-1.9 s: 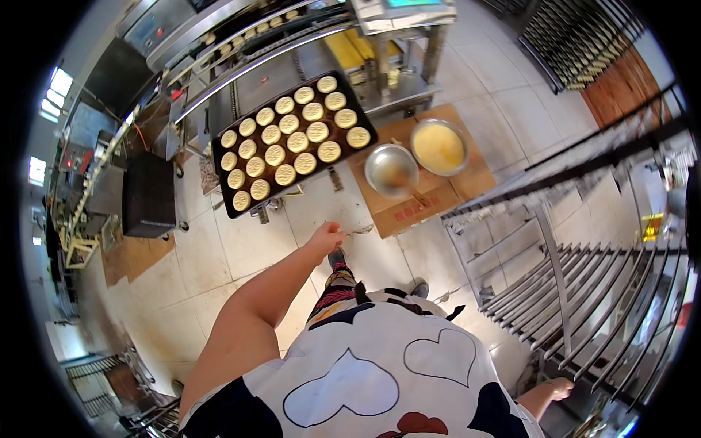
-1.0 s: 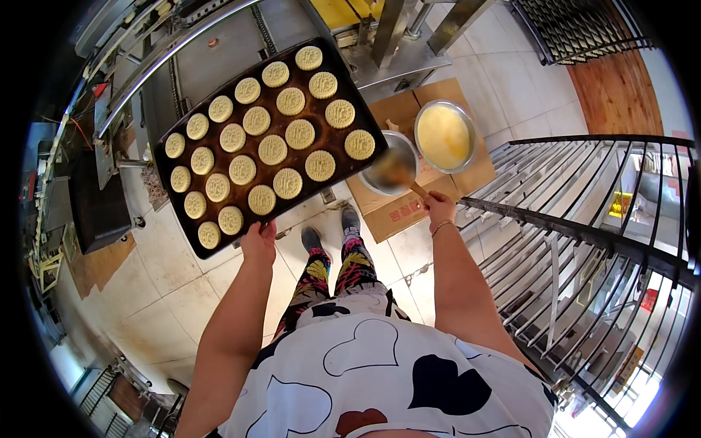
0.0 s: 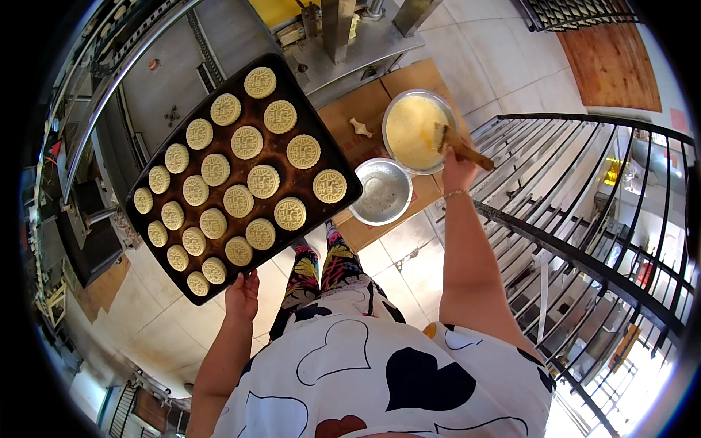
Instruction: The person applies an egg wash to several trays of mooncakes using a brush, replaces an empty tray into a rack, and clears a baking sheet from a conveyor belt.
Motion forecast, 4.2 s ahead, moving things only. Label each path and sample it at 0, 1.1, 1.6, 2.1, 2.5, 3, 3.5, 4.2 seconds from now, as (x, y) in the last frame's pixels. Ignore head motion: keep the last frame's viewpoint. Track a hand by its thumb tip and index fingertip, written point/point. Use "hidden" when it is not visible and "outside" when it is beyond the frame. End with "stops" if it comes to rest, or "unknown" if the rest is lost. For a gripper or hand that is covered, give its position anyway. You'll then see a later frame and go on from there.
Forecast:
black baking tray of mooncakes: (243, 178) (241, 189) (246, 195) stops
wooden-handled pastry brush: (460, 147) (440, 166) (201, 154) (211, 136) (260, 103) (211, 200) (233, 176) (349, 105)
left hand: (240, 273)/(243, 270) (254, 275)/(255, 272) (243, 316)/(245, 313) (243, 346)/(242, 343) (246, 344)/(245, 340) (240, 338)/(239, 335) (243, 338)/(242, 334) (187, 255)/(182, 246)
right hand: (449, 148)/(458, 139) (427, 171)/(437, 151) (185, 170)/(190, 150) (194, 156)/(202, 135) (251, 108)/(262, 107) (201, 216)/(205, 200) (220, 194)/(227, 178) (335, 113)/(342, 117)

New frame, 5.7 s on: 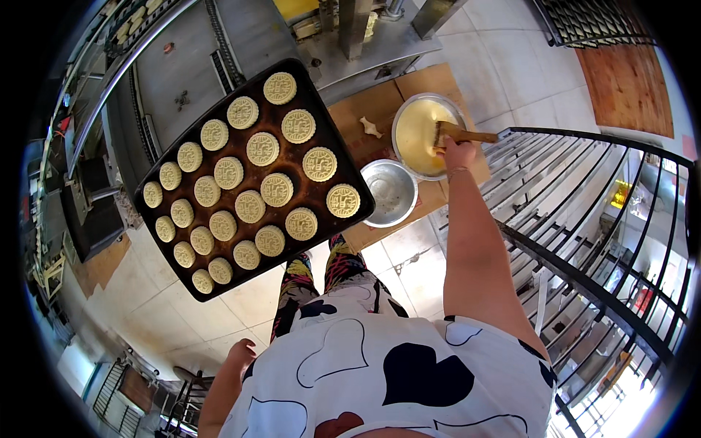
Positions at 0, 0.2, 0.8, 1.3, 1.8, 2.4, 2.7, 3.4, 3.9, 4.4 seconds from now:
wooden-handled pastry brush: (460, 136) (455, 142) (441, 183) (264, 205) (207, 234) (243, 246) (300, 229) (398, 182) (186, 270) (128, 178)
left hand: (253, 352)/(251, 346) (255, 336)/(255, 343) (254, 337)/(251, 329) (245, 342)/(241, 336) (241, 342)/(238, 337) (242, 341)/(238, 335) (242, 338)/(238, 332) (244, 340)/(240, 334) (252, 348)/(247, 343) (259, 350)/(254, 346)
right hand: (449, 138)/(453, 135) (444, 142)/(450, 139) (417, 188)/(432, 163) (251, 215)/(262, 185) (202, 245)/(206, 219) (235, 257)/(244, 239) (281, 239)/(291, 219) (380, 192)/(391, 170) (194, 284)/(192, 273) (138, 191)/(136, 181)

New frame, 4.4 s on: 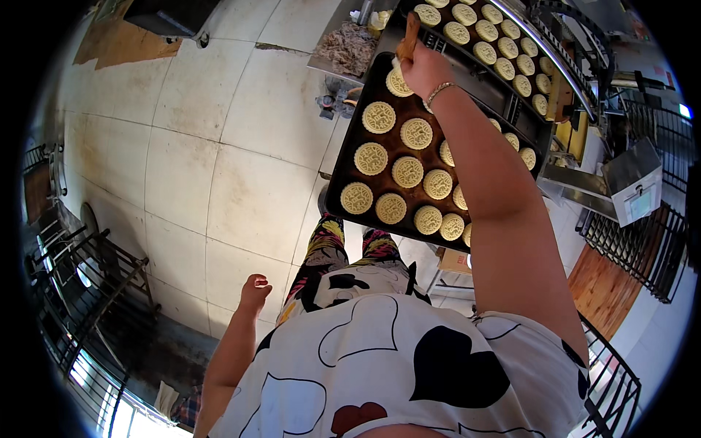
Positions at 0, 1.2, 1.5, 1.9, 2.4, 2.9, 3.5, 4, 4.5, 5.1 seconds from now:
black baking tray of mooncakes: (436, 159) (433, 167) (426, 165) (426, 164) (423, 159) (421, 158) (429, 160) (429, 162) (435, 174) (509, 318)
wooden-handled pastry brush: (407, 44) (517, 192) (500, 225) (537, 183) (506, 262) (477, 255) (479, 258) stops
left hand: (270, 288)/(264, 279) (302, 192)/(305, 171) (291, 198)/(295, 172) (285, 193)/(290, 166) (279, 186)/(283, 161) (278, 185)/(281, 161) (314, 153)/(306, 151) (311, 142)/(311, 148) (307, 145)/(296, 160) (467, 173)/(465, 173)
right hand: (402, 65)/(405, 56) (508, 197)/(506, 190) (499, 228)/(497, 217) (532, 184)/(533, 175) (504, 260)/(512, 253) (482, 259)/(475, 253) (479, 227)/(479, 223) (473, 282)/(472, 286) (512, 240)/(496, 241) (454, 422)/(460, 413)

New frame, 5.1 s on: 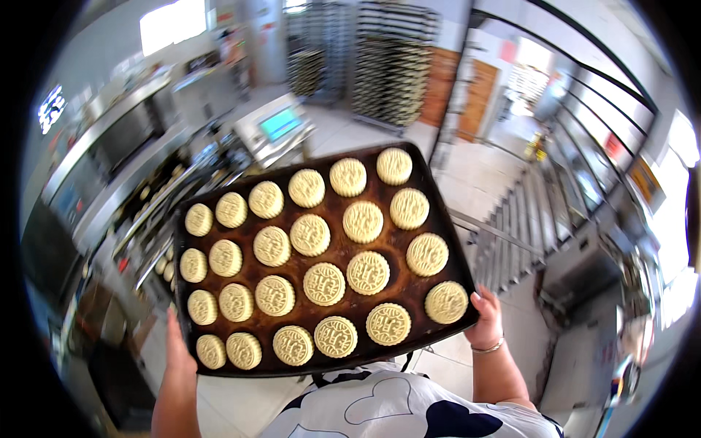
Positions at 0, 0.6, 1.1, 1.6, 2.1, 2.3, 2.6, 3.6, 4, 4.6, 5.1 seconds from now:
black baking tray of mooncakes: (323, 263) (587, 117) (600, 60) (571, 60) (550, 48) (550, 48) hidden hidden hidden hidden hidden
empty dark baking tray: hidden hidden hidden hidden (111, 391) (111, 391) (111, 391) (111, 391) (111, 391) (109, 390) (65, 344)
left hand: (167, 311)/(191, 305) (286, 20)/(377, 4) outside outside/(472, 2) (405, 217)/(398, 198) (329, 358)/(319, 346) (278, 437)/(270, 430) outside (153, 420)/(158, 429) (137, 424)/(137, 427) unknown

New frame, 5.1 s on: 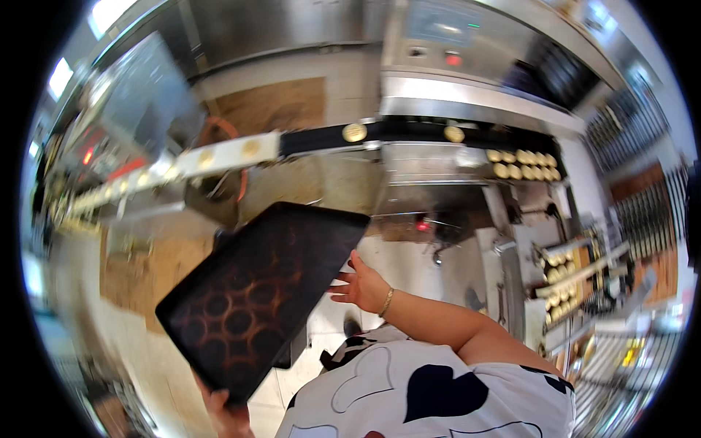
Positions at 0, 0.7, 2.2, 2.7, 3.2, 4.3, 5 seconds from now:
empty dark baking tray: (261, 296) (560, 158) hidden hidden hidden (563, 73) hidden
empty dark baking tray: hidden hidden (255, 279) (263, 293) (231, 301) (584, 132) (549, 72)
left hand: (228, 391)/(203, 347) (519, 164)/(518, 133) (286, 339)/(272, 339) (295, 368)/(291, 374) (264, 372)/(244, 367) (537, 153)/(535, 121) (469, 138)/(469, 123)
right hand: (356, 258)/(346, 265) (578, 201)/(594, 203) (433, 209)/(431, 208) (420, 270)/(414, 265) (401, 289)/(396, 284) (586, 192)/(601, 193) (530, 81)/(542, 91)

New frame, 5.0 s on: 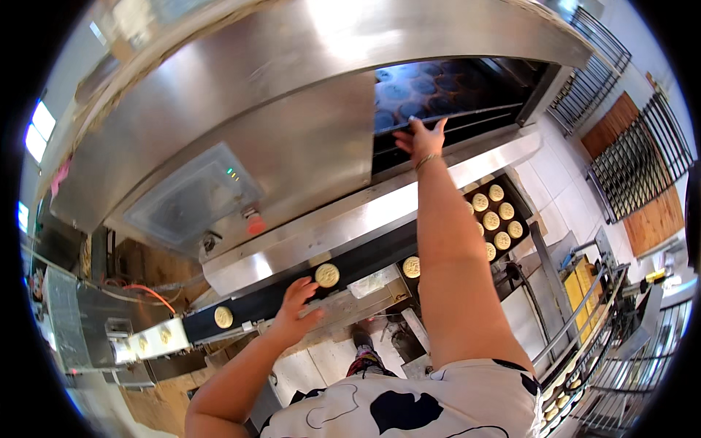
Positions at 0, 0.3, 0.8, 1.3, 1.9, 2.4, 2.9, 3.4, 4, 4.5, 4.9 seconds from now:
empty dark baking tray: hidden (217, 418) (227, 437) outside outside outside (305, 423) (326, 373) (315, 391) outside outside
empty dark baking tray: hidden hidden hidden hidden outside outside (517, 317) (471, 133) (442, 122) stops
left hand: (321, 315)/(317, 286) (273, 377)/(265, 362) outside outside outside outside (263, 428)/(254, 430) (281, 413)/(270, 418) (277, 421)/(268, 427) outside outside/(323, 388)
right hand: (416, 122)/(445, 120) (394, 159)/(407, 143) (320, 412)/(321, 405) outside/(331, 435) outside outside (559, 321)/(562, 298) (510, 159)/(512, 156) (363, 266)/(356, 268) (364, 430)/(356, 415) (508, 407)/(531, 385)

